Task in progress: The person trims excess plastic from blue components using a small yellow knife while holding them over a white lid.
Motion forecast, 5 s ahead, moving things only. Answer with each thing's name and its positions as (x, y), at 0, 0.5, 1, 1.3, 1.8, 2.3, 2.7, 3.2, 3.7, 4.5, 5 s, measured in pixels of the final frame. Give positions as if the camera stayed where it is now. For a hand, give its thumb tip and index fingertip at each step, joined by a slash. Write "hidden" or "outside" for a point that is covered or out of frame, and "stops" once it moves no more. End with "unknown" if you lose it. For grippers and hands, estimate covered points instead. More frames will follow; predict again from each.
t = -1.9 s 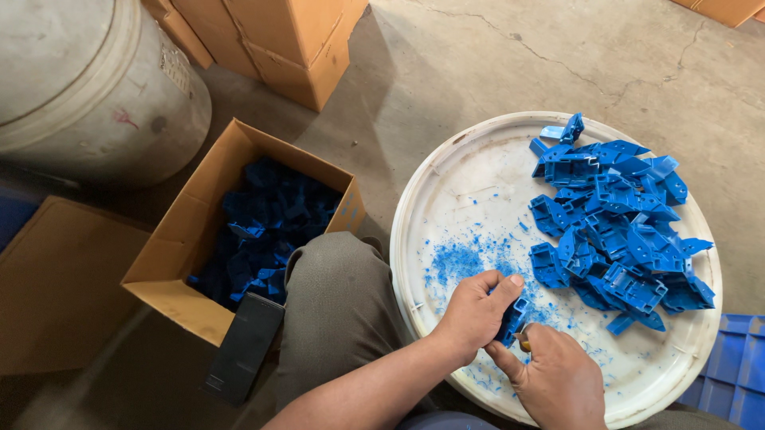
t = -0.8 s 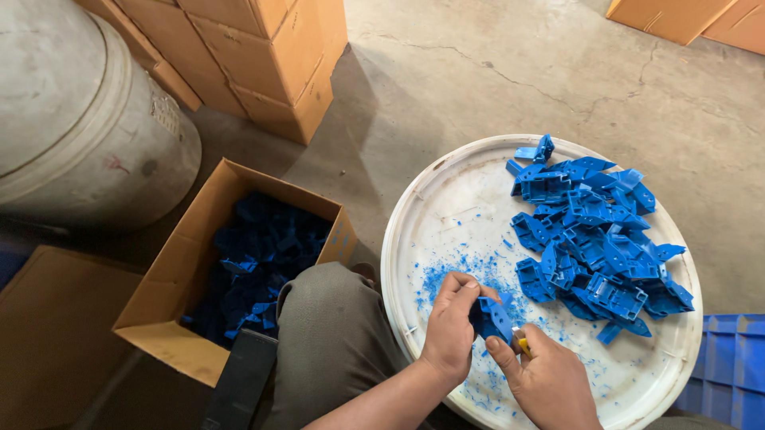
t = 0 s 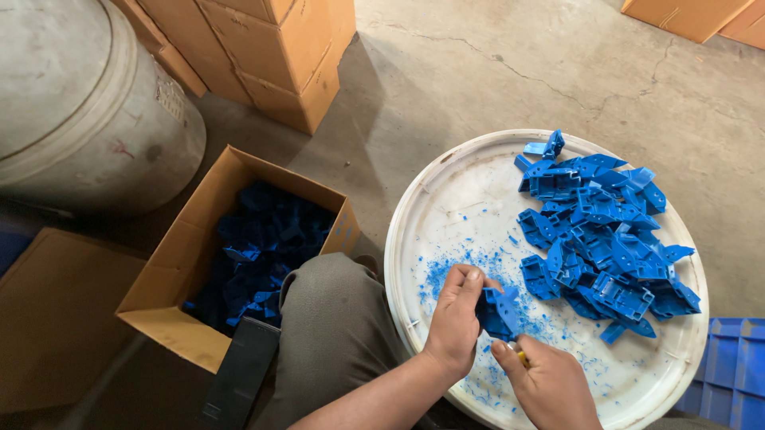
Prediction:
small yellow knife: (518, 354) (531, 335) (527, 336) (525, 338) (532, 337) (526, 338) stops
left hand: (475, 273)/(481, 281) (496, 275)/(494, 292) (498, 276)/(497, 296) (503, 284)/(497, 303) (499, 278)/(493, 300) (501, 280)/(493, 302) stops
right hand: (494, 345)/(514, 364) (489, 345)/(521, 333) (488, 346)/(520, 336) (488, 348)/(519, 337) (492, 353)/(523, 336) (486, 351)/(521, 336) (491, 355)/(521, 338) stops

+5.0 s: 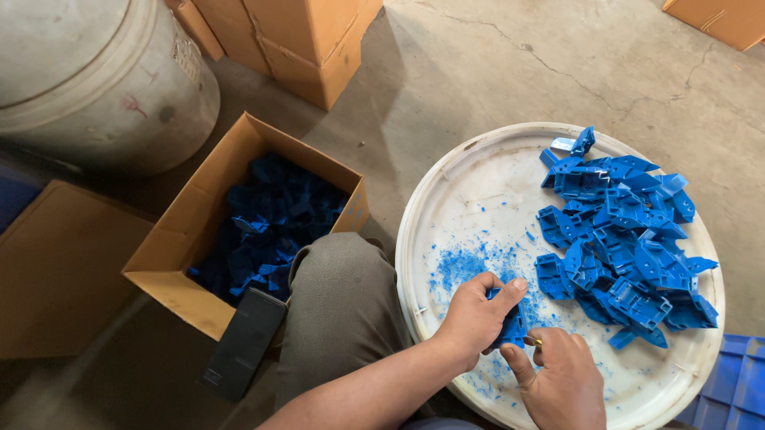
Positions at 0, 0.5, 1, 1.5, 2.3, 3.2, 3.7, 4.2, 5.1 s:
blue plastic component: (510, 325) (511, 328) (510, 329) (508, 334) (513, 354) (529, 333) (543, 267) (567, 269) (568, 290)
small yellow knife: (534, 342) (525, 344) (532, 346) (543, 362) (560, 360) (551, 326) (587, 354) (515, 336) (512, 312)
left hand: (521, 283)/(510, 303) (526, 288)/(512, 308) (526, 288)/(509, 305) (532, 295)/(515, 310) (545, 316)/(532, 331) (502, 295)/(525, 311) (548, 242)/(534, 249) (568, 247)/(562, 242) (569, 266)/(563, 263)
right hand: (499, 350)/(528, 342) (495, 349)/(526, 356) (496, 356)/(526, 345) (490, 361)/(528, 367) (523, 364)/(539, 345) (532, 337)/(527, 315) (608, 327)/(594, 307) (517, 361)/(494, 318) (516, 332)/(505, 319)

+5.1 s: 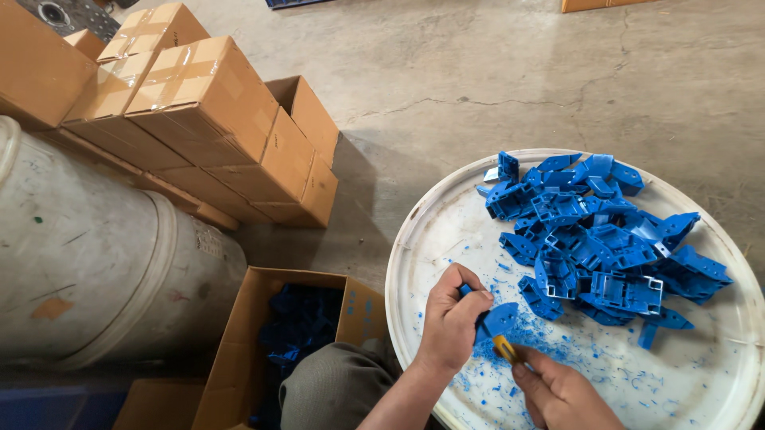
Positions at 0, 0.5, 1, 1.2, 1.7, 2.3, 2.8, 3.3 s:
blue plastic component: (495, 320) (498, 327) (493, 324) (494, 323) (497, 316) (502, 325) (501, 333) (503, 336)
small yellow knife: (506, 349) (517, 351) (521, 360) (522, 359) (526, 350) (525, 359) (510, 371) (510, 375)
left hand: (487, 297)/(481, 297) (491, 303)/(487, 301) (485, 298)/(480, 297) (487, 298)/(481, 298) (491, 300)/(488, 278) (501, 298)/(493, 303) (499, 310)/(491, 313) (502, 312)/(492, 316)
right hand: (513, 370)/(505, 358) (522, 373)/(517, 343) (528, 386)/(525, 367) (530, 383)/(532, 355) (528, 373)/(523, 350) (531, 382)/(533, 352) (519, 394)/(517, 371) (515, 395)/(506, 368)

